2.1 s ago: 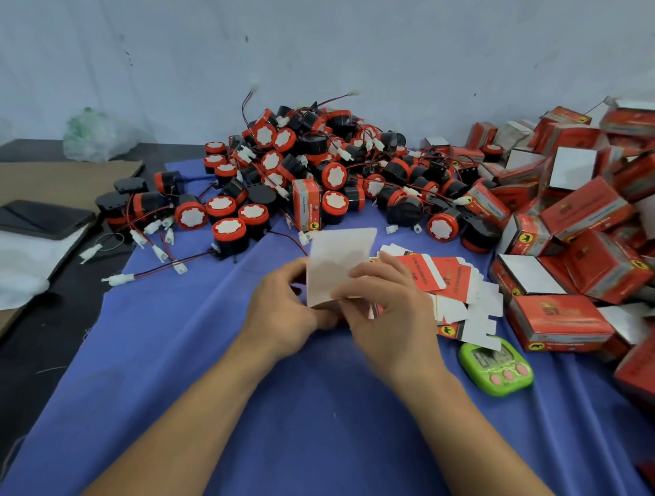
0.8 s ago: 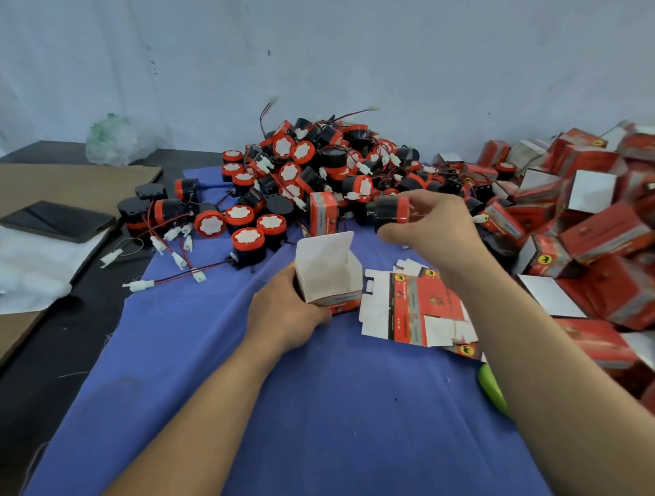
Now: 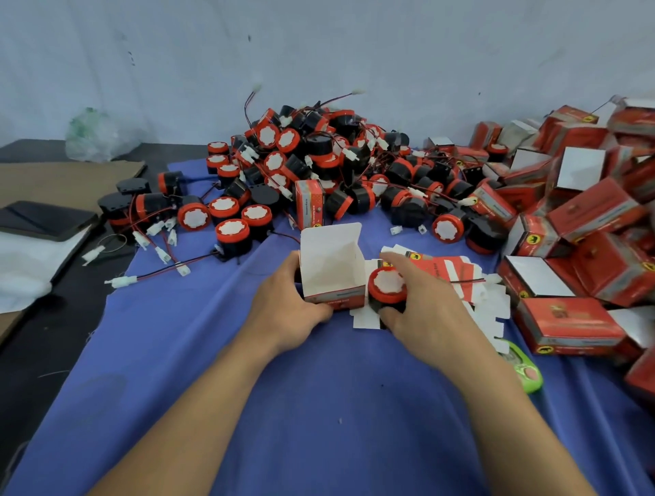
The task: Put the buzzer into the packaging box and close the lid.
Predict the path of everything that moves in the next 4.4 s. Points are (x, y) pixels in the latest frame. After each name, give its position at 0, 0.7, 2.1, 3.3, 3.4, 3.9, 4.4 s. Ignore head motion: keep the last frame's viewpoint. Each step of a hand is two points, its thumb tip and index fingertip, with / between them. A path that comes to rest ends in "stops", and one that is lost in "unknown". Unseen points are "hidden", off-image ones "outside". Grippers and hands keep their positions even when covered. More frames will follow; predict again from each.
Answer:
red cardboard packaging box: (334, 271) (326, 257) (337, 279) (333, 276) (333, 278) (335, 280) (334, 283)
red and black wired buzzer: (387, 287) (319, 275) (326, 281) (328, 286) stops
left hand: (329, 310)/(321, 260) (323, 310)/(327, 271) (333, 274)/(334, 255) (325, 277)/(325, 266) (324, 277)/(326, 267) (327, 281)/(329, 271) (330, 280)/(333, 267)
right hand: (379, 307)/(382, 252) (308, 283)/(337, 262) (355, 218)/(355, 229) (364, 276)/(361, 288) (365, 286)/(364, 296) (363, 264)/(357, 266) (360, 265)/(361, 263)

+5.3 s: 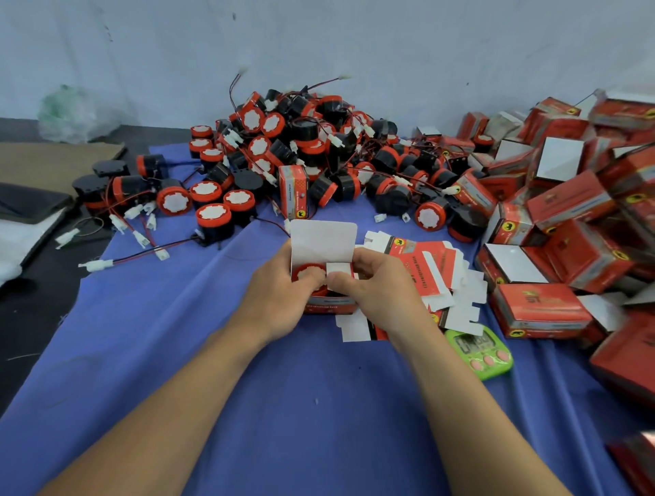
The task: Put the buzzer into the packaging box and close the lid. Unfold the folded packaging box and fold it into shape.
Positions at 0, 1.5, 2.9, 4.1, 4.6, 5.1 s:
red cardboard packaging box: (324, 274) (328, 296) (330, 298) (346, 282) hidden hidden
red cardboard packaging box: (409, 286) (409, 286) (409, 286) (409, 286) (382, 304) (370, 296)
left hand: (320, 266)/(321, 245) (322, 302)/(328, 273) (322, 287)/(335, 264) (317, 256)/(326, 242) (327, 272)/(327, 248) (302, 308)/(340, 274)
right hand: (326, 273)/(327, 255) (337, 296)/(318, 262) (352, 300)/(328, 269) (345, 307)/(347, 258) (353, 317)/(375, 283) (315, 345)/(336, 269)

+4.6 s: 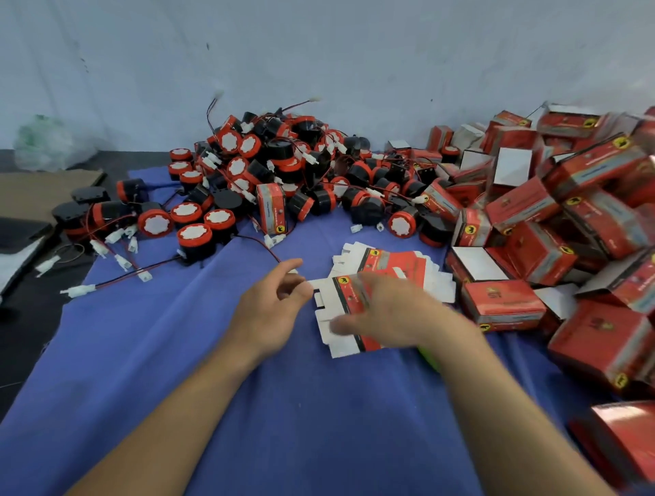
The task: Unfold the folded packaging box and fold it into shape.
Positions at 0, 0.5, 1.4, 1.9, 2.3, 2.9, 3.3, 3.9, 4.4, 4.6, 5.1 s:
red cardboard packaging box: (358, 309) (347, 303) (332, 276) (309, 280) (322, 280) (316, 277) (345, 294) (327, 286) (327, 299) (335, 298) (318, 294)
left hand: (305, 282)/(305, 260) (284, 319)/(318, 284) (306, 281)/(300, 282) (286, 266)/(283, 275) (291, 267)/(283, 274) (289, 277)/(274, 219) (319, 284)/(332, 256) (289, 259)/(316, 252) (294, 282)/(319, 253) (295, 274)/(321, 259) (296, 287)/(314, 264)
right hand: (331, 324)/(352, 290) (297, 353)/(314, 279) (356, 274)/(345, 254) (317, 290)/(315, 313) (344, 276)/(354, 316) (347, 273)/(348, 308) (383, 269)/(370, 295) (356, 285)/(337, 248) (348, 293)/(332, 264) (352, 293)/(347, 264) (351, 278)/(333, 262)

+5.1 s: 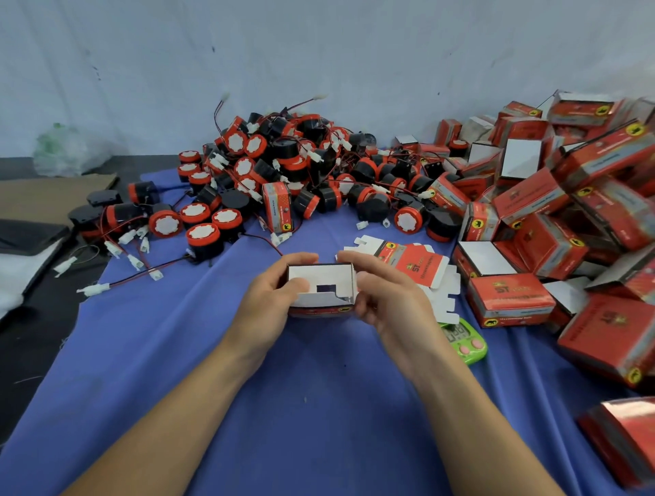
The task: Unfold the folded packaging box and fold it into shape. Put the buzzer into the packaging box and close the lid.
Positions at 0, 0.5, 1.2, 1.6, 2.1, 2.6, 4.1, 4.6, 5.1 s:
red cardboard packaging box: (321, 289) (326, 289) (332, 288) (323, 296) (323, 293) (317, 291) (302, 255) (298, 259) (311, 267)
red and black wired buzzer: (372, 208) (372, 208) (372, 208) (372, 208) (372, 208) (372, 208) (372, 208) (372, 208) (359, 197)
left hand: (301, 283)/(318, 261) (307, 277)/(310, 238) (328, 292)/(301, 250) (323, 284)/(321, 266) (320, 291)/(317, 261) (322, 287)/(312, 250) (313, 286)/(289, 256) (305, 294)/(291, 254) (313, 303)/(305, 267)
right hand: (354, 274)/(337, 258) (345, 288)/(338, 262) (354, 293)/(343, 270) (331, 288)/(336, 279) (333, 294)/(331, 274) (345, 278)/(336, 273) (356, 289)/(346, 251) (372, 216)/(387, 186) (369, 206)/(366, 183)

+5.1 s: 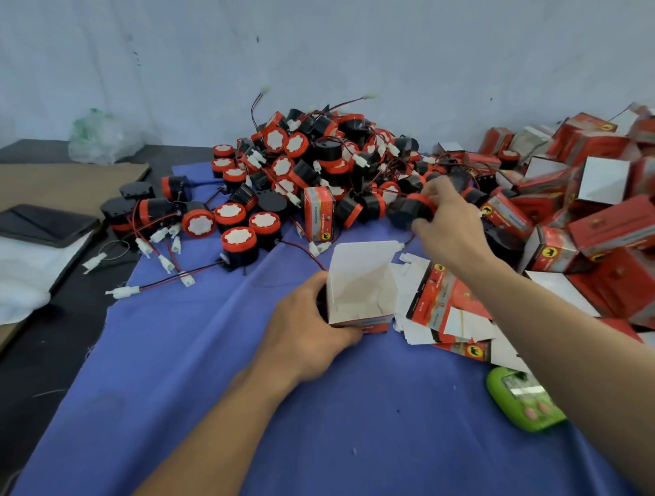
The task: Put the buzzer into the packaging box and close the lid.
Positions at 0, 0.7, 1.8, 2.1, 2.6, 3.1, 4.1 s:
red cardboard packaging box: (361, 290) (330, 279) (368, 306) (371, 311) (371, 316) (382, 318) (374, 305)
red and black wired buzzer: (411, 211) (390, 310) (356, 316) (360, 319) (363, 332) (369, 327) (357, 320)
left hand: (362, 333)/(353, 289) (316, 317)/(314, 277) (347, 357)/(360, 309) (352, 359)/(364, 310) (355, 368)/(373, 323) (360, 367)/(374, 316) (366, 351)/(369, 302)
right hand: (422, 222)/(423, 197) (372, 335)/(368, 279) (417, 284)/(431, 237) (383, 287)/(400, 264) (379, 298)/(408, 332) (420, 285)/(429, 296) (377, 346)/(372, 353)

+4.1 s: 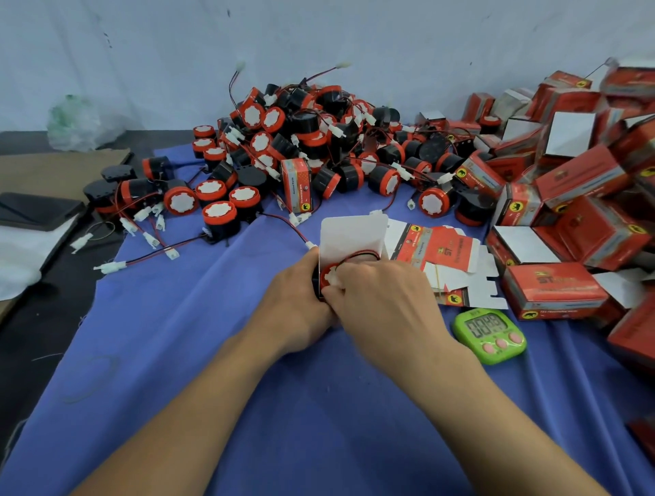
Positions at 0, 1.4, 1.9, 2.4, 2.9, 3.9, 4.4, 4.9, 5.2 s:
red cardboard packaging box: (348, 264) (350, 268) (349, 267) (354, 272) (346, 275) (351, 292) stops
red and black wired buzzer: (332, 278) (345, 279) (344, 279) (345, 280) (344, 287) hidden hidden hidden hidden
left hand: (340, 305)/(344, 262) (340, 319)/(347, 265) (340, 322)/(348, 265) (329, 283)/(348, 262) (348, 276)/(352, 257) (340, 304)/(348, 278) (338, 291)/(347, 270) (336, 272)/(347, 272) (336, 291)/(350, 275)
right hand: (350, 298)/(344, 305) (388, 258)/(368, 265) (386, 273)/(371, 285) (375, 267)/(388, 237) (365, 286)/(380, 282) (363, 311)/(347, 275) (366, 291)/(351, 269) (366, 294)/(351, 277) (372, 286)/(359, 277)

